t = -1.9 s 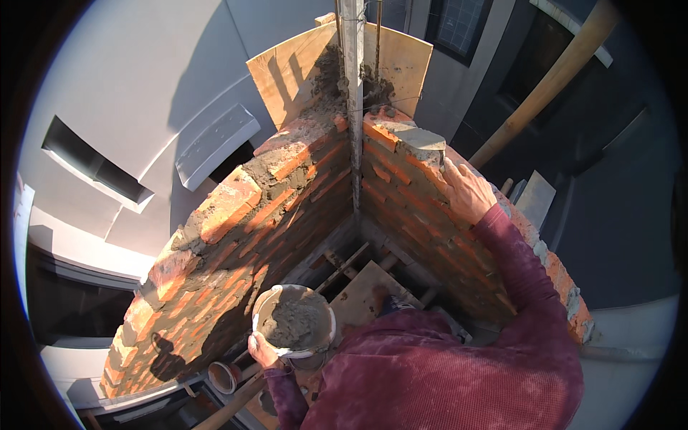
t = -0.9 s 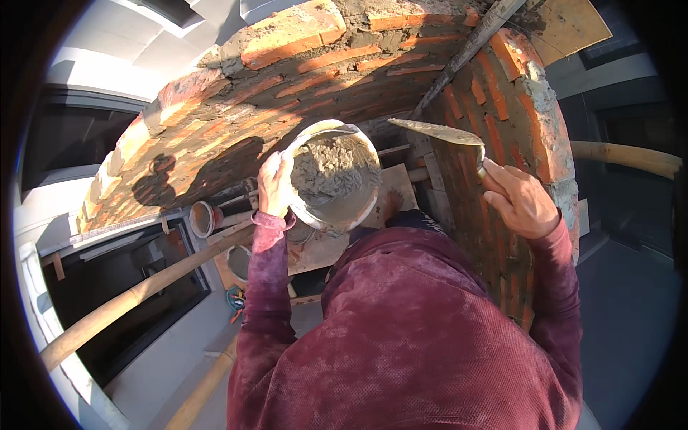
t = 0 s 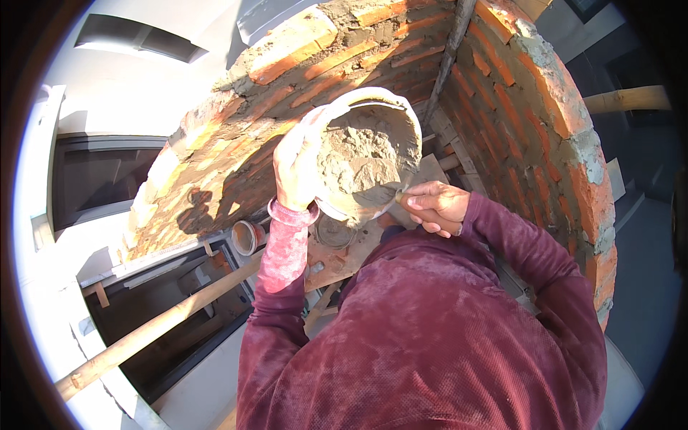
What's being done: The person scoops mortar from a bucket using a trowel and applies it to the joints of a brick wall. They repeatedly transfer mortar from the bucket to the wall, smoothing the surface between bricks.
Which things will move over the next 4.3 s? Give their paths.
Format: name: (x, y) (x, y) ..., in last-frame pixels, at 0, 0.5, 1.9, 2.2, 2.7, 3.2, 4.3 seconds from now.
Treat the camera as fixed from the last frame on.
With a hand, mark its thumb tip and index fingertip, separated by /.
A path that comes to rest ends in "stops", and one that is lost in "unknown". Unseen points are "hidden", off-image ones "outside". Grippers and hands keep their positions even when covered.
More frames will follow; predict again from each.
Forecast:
white mortar bucket: (363, 155) (368, 149) (364, 156) (375, 153) (407, 156) (404, 140) (359, 165)
wooden-handled masonry trowel: (378, 188) (384, 179) (391, 140) (385, 161) (407, 178) (403, 165) (576, 38)
left hand: (316, 132)/(322, 119) (299, 133)/(311, 144) (318, 130)/(320, 138) (332, 122)/(329, 132) (393, 119)/(380, 128) (338, 117)/(335, 136) (301, 148)/(312, 149)
right hand: (411, 201)/(413, 213) (434, 200)/(407, 206) (439, 173)/(434, 148) (427, 190)/(424, 172) (434, 205)/(437, 211) (430, 200)/(437, 206) (501, 45)/(534, 43)

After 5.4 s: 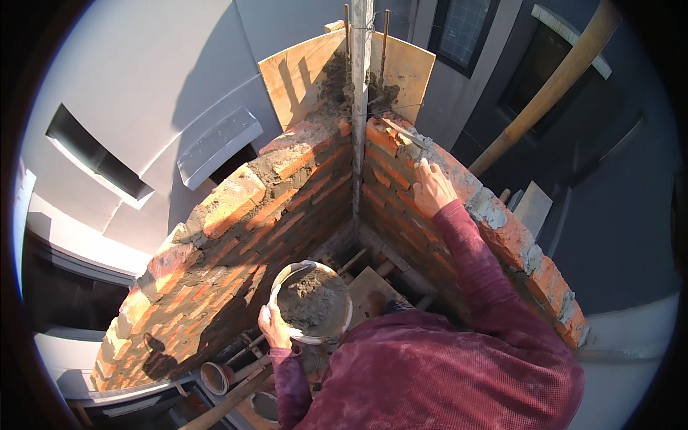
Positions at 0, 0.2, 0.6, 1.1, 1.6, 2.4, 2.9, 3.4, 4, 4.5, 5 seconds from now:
white mortar bucket: (311, 302) (311, 307) (306, 301) (291, 296) (301, 279) (299, 267) (277, 267) (282, 281) (276, 295) (269, 301) (267, 308)
wooden-handled masonry trowel: (411, 137) (413, 128) (410, 126) (307, 263) (337, 273) (335, 279) (323, 274) (322, 193) (339, 110) (323, 88) (319, 65)
left hand: (273, 303)/(277, 307) (272, 305)/(276, 311) (271, 299)/(274, 299) (250, 278)/(255, 285) (260, 266)/(261, 276) (247, 272)/(259, 271) (230, 275)/(243, 279) (241, 292)/(253, 295) (238, 299)/(248, 299) (241, 305)/(244, 298) (239, 312)/(238, 305)
right hand: (419, 182)/(422, 167) (417, 174)/(421, 158) (434, 172)/(434, 153) (357, 268)/(339, 255) (380, 287)/(376, 277) (384, 290)/(374, 276) (369, 288)/(363, 276) (378, 194)/(367, 192) (374, 95)/(362, 99) (347, 69)/(341, 74) (347, 73)/(341, 67)

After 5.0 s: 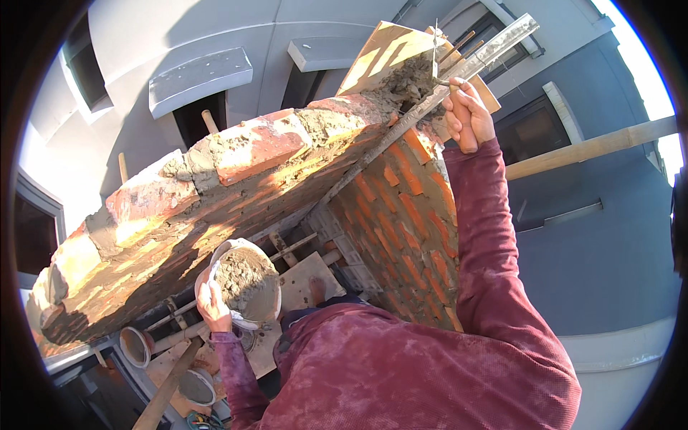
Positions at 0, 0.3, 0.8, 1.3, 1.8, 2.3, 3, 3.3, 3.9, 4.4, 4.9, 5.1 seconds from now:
white mortar bucket: (245, 284) (240, 281) (233, 293) (226, 293) (231, 285) (251, 273) (250, 288) (261, 280) (336, 259) (380, 253) (345, 267) (316, 269)
wooden-handled masonry trowel: (436, 68) (444, 60) (407, 82) (386, 78) (406, 125) (399, 124) (399, 129) (350, 231) (347, 240) (361, 270) (352, 283) (363, 275)
left hand: (211, 284)/(207, 274) (203, 287)/(201, 283) (200, 294)/(201, 284) (184, 292)/(185, 294) (186, 279)/(190, 288) (212, 267)/(214, 273) (213, 281)/(214, 288) (223, 261)/(223, 268) (316, 218)/(305, 225) (365, 218)/(346, 231) (293, 255)/(293, 267) (257, 260)/(264, 266)
right hand: (460, 92)/(452, 82) (456, 75)/(452, 68) (434, 92)/(429, 92) (390, 83)/(389, 81) (420, 168)/(408, 153) (411, 145)/(400, 137) (400, 148)/(397, 149) (387, 264)/(382, 257) (365, 267)/(364, 260) (394, 290)/(385, 284) (397, 300)/(390, 293) (409, 292)/(398, 283)

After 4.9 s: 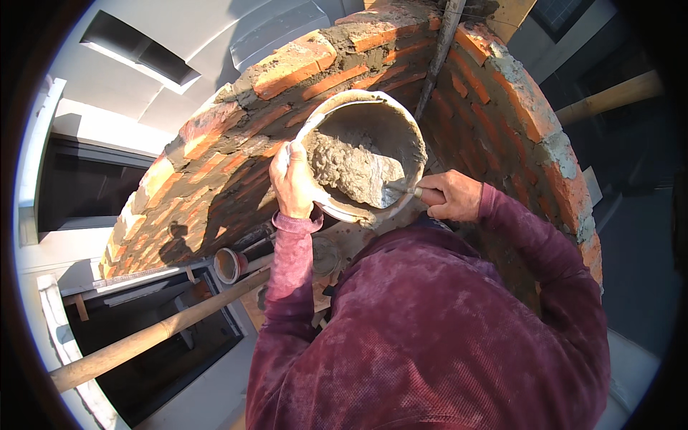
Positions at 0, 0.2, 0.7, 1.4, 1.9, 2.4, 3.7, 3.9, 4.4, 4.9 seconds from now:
white mortar bucket: (360, 157) (338, 161) (306, 183) (319, 192) (318, 203) (309, 193) (290, 199) (284, 197) (300, 166) (309, 181)
wooden-handled masonry trowel: (382, 181) (384, 168) outside (422, 17) (424, 9) (387, 135) (323, 197) (310, 210) (327, 179) (427, 1)
left hand: (295, 140)/(305, 155) (275, 150)/(288, 159) (258, 189)/(264, 191) (271, 193)/(281, 194) (270, 203)/(277, 204) (261, 184)/(271, 188) (249, 178)/(252, 163) (230, 188)/(238, 190) (234, 185)/(248, 179) (253, 195)/(264, 188)
right hand: (435, 209)/(429, 200) (441, 195)/(431, 184) (469, 24)/(463, 26) (438, 33)/(434, 32) (421, 22)/(420, 16) (437, 173)/(435, 160) (366, 212)/(361, 203) (351, 226)/(342, 215) (391, 200)/(379, 188) (466, 25)/(455, 27)

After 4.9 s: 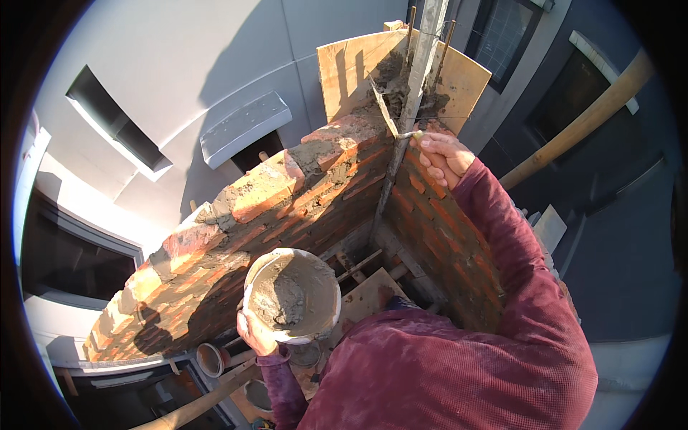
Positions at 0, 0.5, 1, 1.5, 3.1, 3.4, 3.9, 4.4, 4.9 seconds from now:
white mortar bucket: (292, 296) (293, 306) (297, 303) (288, 312) (290, 311) (296, 308) (304, 305) (303, 304) (277, 319)
wooden-handled masonry trowel: (389, 120) (403, 169) (396, 164) (477, 90) (463, 66) (487, 77) (462, 76) (316, 276) (281, 292)
left hand: (243, 311)/(252, 303) (245, 324)/(254, 318) (248, 321)/(256, 314) (247, 321)/(252, 320) (247, 318)/(253, 313) (253, 316)/(261, 312) (267, 308)/(272, 316) (258, 301)/(260, 292) (231, 312)/(235, 304)
right hand: (425, 142)/(414, 144) (449, 200)/(446, 199) (420, 197)/(410, 179) (470, 143)/(479, 126) (459, 95)/(463, 98) (461, 95)/(466, 97) (463, 104)/(467, 104) (378, 291)/(362, 275) (326, 311)/(310, 291)

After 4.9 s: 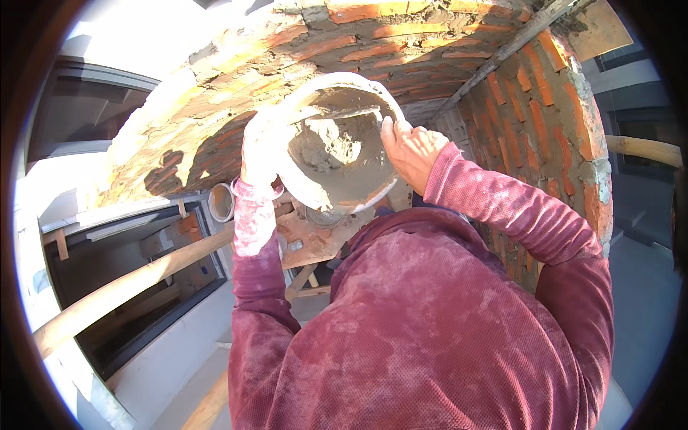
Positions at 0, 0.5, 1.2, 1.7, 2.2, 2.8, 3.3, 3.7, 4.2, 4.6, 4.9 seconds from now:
white mortar bucket: (339, 143) (306, 140) (320, 139) (359, 126) (409, 83) (411, 90) (382, 102) (381, 87) (353, 93) (364, 100) (365, 97)
wooden-handled masonry trowel: (355, 113) (311, 109) (329, 103) (369, 144) (434, 111) outside (481, 54) (394, 89) (382, 115) (377, 83) (369, 80)
left hand: (282, 121)/(289, 113) (246, 126)/(249, 118) (270, 118)/(271, 122) (296, 121)/(292, 105) (306, 84)/(324, 79) (328, 87)/(340, 85) (310, 89)/(325, 86) (308, 59)/(322, 66) (270, 78)/(289, 76) (297, 85)/(308, 97) (300, 85)/(307, 95)
right hand: (402, 153)/(392, 123) (366, 148)/(348, 119) (376, 131)/(377, 119) (415, 163)/(401, 153) (485, 154)/(471, 137) (587, 43)/(571, 36) (535, 113)/(531, 99) (448, 122)/(437, 92) (441, 147)/(425, 116) (421, 130)/(415, 105) (421, 129)/(415, 105)

